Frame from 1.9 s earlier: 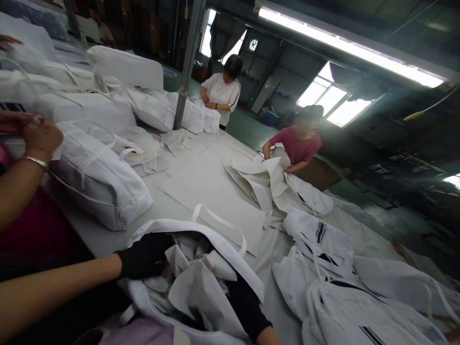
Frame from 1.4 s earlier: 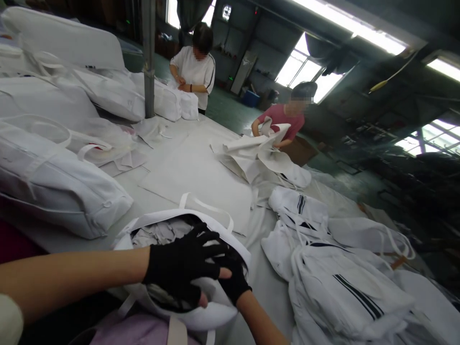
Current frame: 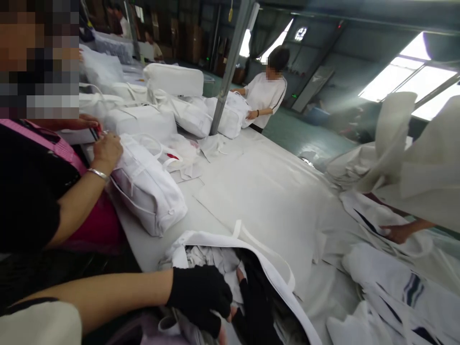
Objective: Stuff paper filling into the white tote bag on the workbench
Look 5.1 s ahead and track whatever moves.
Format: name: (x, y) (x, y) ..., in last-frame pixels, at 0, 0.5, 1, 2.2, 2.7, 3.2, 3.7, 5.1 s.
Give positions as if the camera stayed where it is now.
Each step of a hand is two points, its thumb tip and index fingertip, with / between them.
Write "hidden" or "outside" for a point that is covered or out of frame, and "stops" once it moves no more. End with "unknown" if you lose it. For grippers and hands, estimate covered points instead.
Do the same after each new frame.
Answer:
white tote bag: (237, 292) (224, 255) (229, 275) (221, 306) (223, 312) (228, 312) (221, 317) (227, 292)
crumpled paper filling: (219, 278) (228, 258) (221, 272) (233, 309) (234, 298) (248, 328) (235, 342) (215, 302)
left hand: (218, 344)/(227, 321) (214, 266)/(208, 256) (220, 313)/(207, 288) outside/(220, 323) (224, 290)/(223, 285) (232, 243)/(239, 247) (217, 258)/(226, 262) (195, 227)/(213, 234)

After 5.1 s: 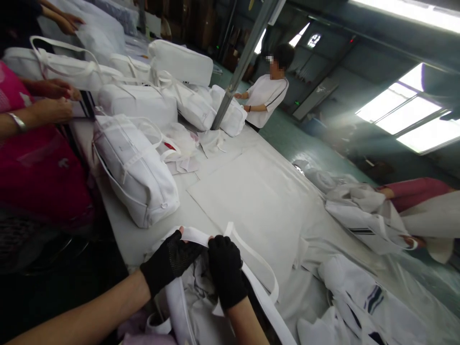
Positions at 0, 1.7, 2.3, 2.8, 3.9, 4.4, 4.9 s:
white tote bag: (216, 295) (206, 285) (204, 292) (198, 284) (208, 307) (218, 322) (215, 332)
crumpled paper filling: (203, 305) hidden (205, 289) (206, 280) (217, 303) (230, 308) (225, 304)
left hand: (189, 227)/(206, 234) (165, 245)/(174, 244) (182, 232)/(181, 234) unknown

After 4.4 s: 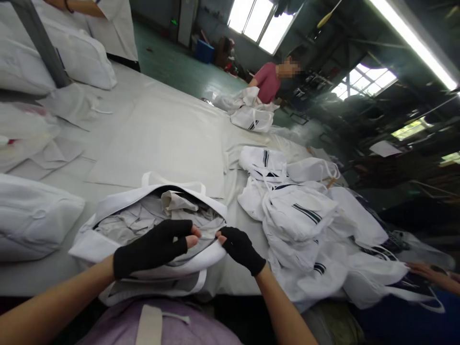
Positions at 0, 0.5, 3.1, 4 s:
white tote bag: (152, 235) (162, 242) (152, 220) (175, 243)
crumpled paper filling: (158, 220) (160, 222) (155, 211) hidden
right hand: (223, 235)/(217, 236) (234, 218)/(227, 231) (181, 189)/(180, 182) (192, 224)/(191, 230)

